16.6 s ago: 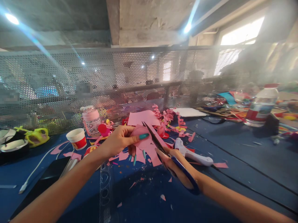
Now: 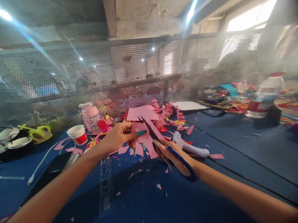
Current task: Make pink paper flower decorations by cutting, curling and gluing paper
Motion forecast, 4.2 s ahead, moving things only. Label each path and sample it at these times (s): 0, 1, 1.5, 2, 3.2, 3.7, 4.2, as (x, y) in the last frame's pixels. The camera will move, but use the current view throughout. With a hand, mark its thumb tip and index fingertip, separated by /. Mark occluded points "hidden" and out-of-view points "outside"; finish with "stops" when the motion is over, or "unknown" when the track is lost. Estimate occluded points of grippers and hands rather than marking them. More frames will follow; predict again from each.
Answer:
left hand: (146, 136)/(146, 134) (146, 138)/(141, 138) (145, 138)/(142, 137) (145, 138)/(138, 139) (145, 137)/(139, 141) (145, 138)/(137, 142) (145, 142)/(146, 141)

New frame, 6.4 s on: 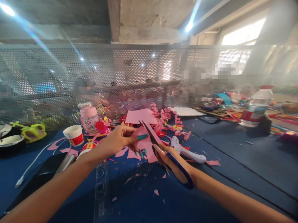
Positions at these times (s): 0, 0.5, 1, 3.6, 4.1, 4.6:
left hand: (146, 139)/(147, 138) (146, 142)/(140, 144) (146, 141)/(140, 144) (146, 142)/(146, 138) stops
right hand: (156, 150)/(151, 154) (155, 151)/(153, 161) (156, 153)/(150, 153) (158, 151)/(148, 145) (158, 151)/(150, 151) unknown

